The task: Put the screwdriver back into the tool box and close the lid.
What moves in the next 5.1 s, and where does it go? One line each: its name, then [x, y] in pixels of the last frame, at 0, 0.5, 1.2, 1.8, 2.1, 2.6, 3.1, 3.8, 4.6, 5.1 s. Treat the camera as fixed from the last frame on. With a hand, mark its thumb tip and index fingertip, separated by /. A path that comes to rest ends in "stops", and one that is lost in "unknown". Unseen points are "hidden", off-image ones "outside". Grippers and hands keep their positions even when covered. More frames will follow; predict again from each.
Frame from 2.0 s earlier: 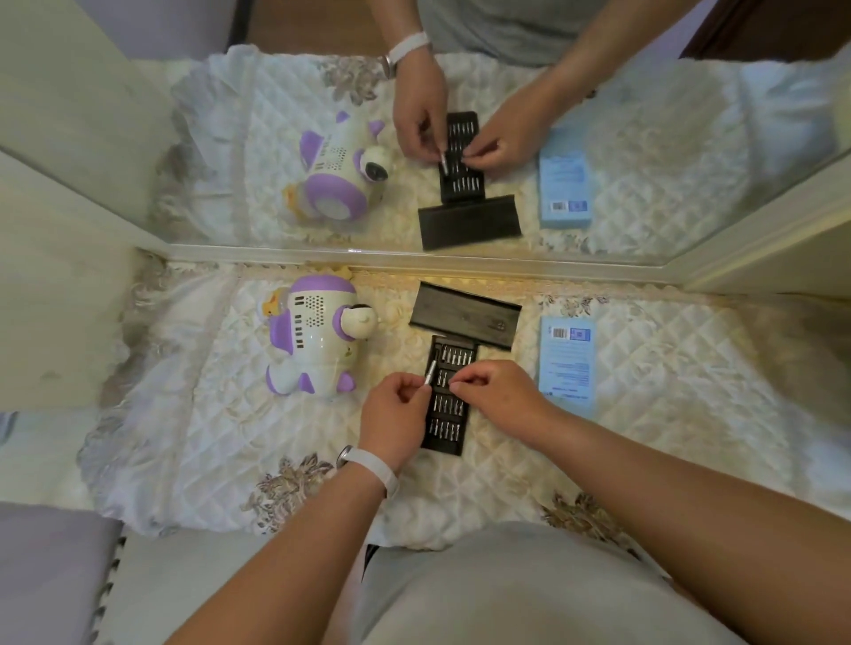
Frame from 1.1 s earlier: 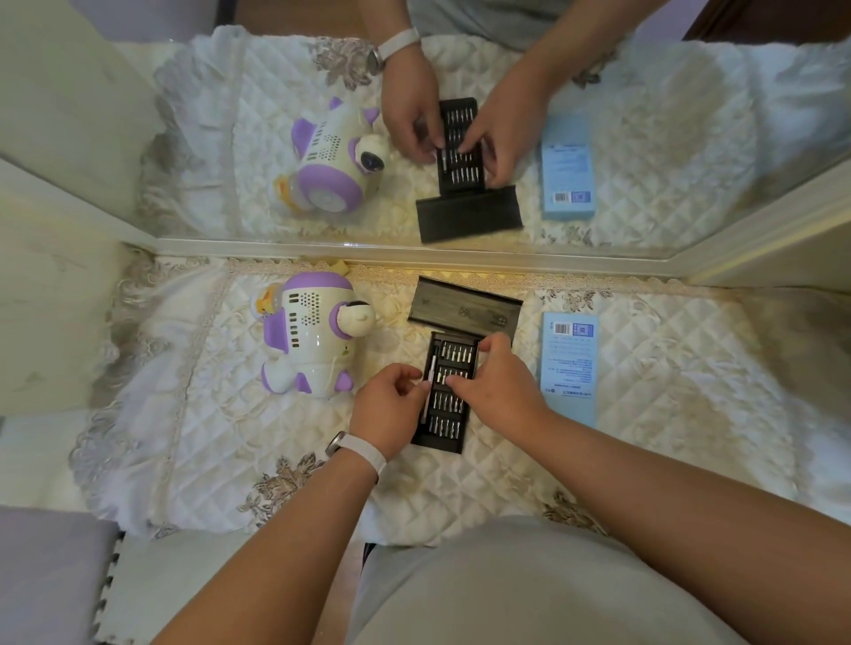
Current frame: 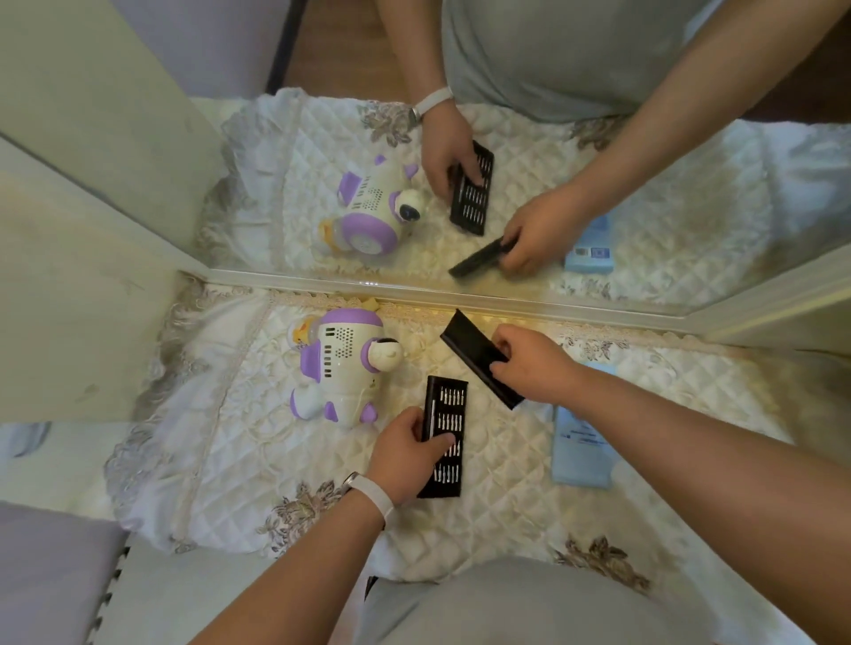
silver screwdriver: [441, 418] [428, 422] [449, 421] [411, 440] [424, 440] [468, 475] [500, 550] [473, 572] hidden hidden
black screwdriver bit tray: [443, 438] [452, 423] [494, 426] [455, 427] [464, 426] [520, 450] [583, 532] [516, 544] hidden hidden
black tool box cover: [484, 359] [572, 398] [742, 506] [702, 572] [707, 576] [682, 544] [714, 548] [689, 504] [630, 515] [572, 454]
left hand: [451, 434]/[440, 428] [456, 417]/[445, 389] [497, 415]/[488, 379] [456, 410]/[435, 391] [463, 410]/[439, 384] [555, 463]/[534, 417] [515, 574]/[429, 386] [481, 494]/[429, 464] [601, 544]/[556, 462] [580, 446]/[577, 410]
right hand: [493, 365]/[496, 355] [587, 419]/[545, 366] [830, 512]/[681, 445] outside/[675, 521] outside/[675, 517] outside/[653, 505] outside/[715, 513] [771, 530]/[780, 498] [699, 519]/[716, 508] [634, 468]/[634, 496]

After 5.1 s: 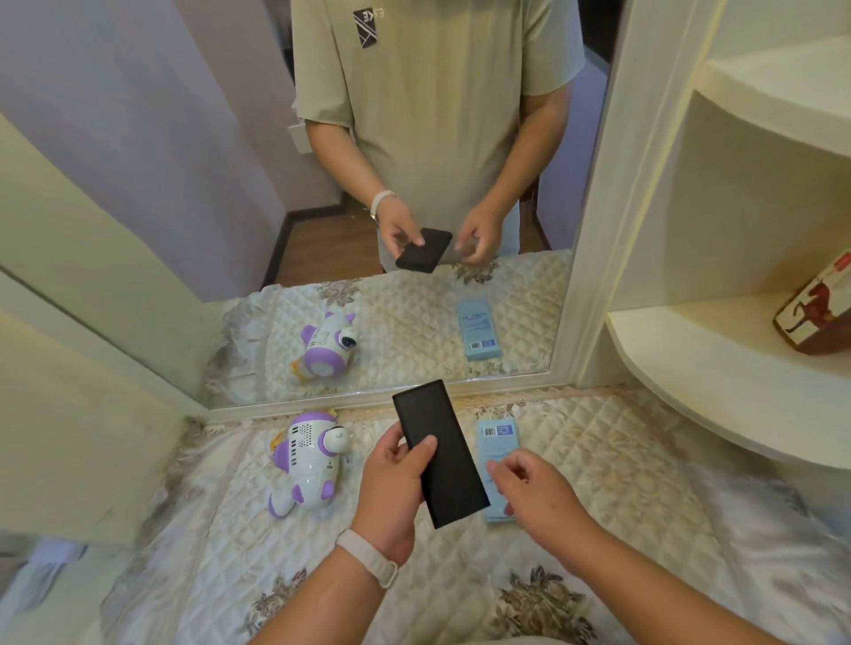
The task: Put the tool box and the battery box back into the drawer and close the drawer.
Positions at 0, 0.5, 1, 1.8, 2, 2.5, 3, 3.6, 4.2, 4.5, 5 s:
black tool box cover: [440, 452] [430, 430] [436, 437] outside outside hidden hidden hidden hidden hidden hidden
light blue battery box: [500, 468] [496, 460] [486, 463] [344, 530] outside hidden hidden hidden hidden hidden hidden
left hand: [435, 439]/[432, 419] [423, 422]/[424, 406] [429, 428]/[426, 413] [181, 637]/[175, 590] outside unknown
right hand: [490, 459]/[502, 484] [478, 489]/[517, 456] [491, 485]/[496, 459] [353, 569]/[356, 524] outside outside unknown

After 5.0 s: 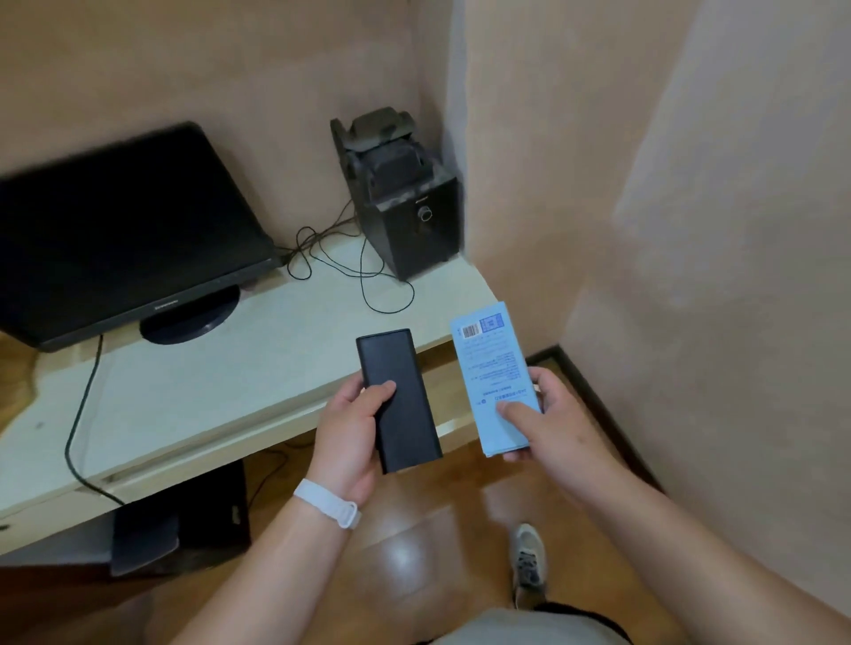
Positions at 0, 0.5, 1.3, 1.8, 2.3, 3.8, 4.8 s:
black tool box cover: [399, 400] [418, 380] [417, 383] [427, 390] [422, 382] hidden hidden
light blue battery box: [496, 379] [491, 361] [459, 368] [458, 378] [460, 370] hidden hidden
small white drawer: [448, 399] [448, 399] [448, 399] [448, 399] [448, 399] [438, 362] [424, 338]
left hand: [392, 384]/[397, 368] [408, 368]/[404, 361] [414, 389]/[412, 375] [424, 396]/[419, 380] [416, 408]/[415, 398] [386, 382]/[365, 401] [390, 345]/[386, 351]
right hand: [500, 400]/[506, 376] [499, 373]/[497, 360] [464, 374]/[466, 371] [469, 384]/[466, 378] [479, 382]/[477, 375] [484, 346]/[501, 342] [488, 310]/[499, 299]

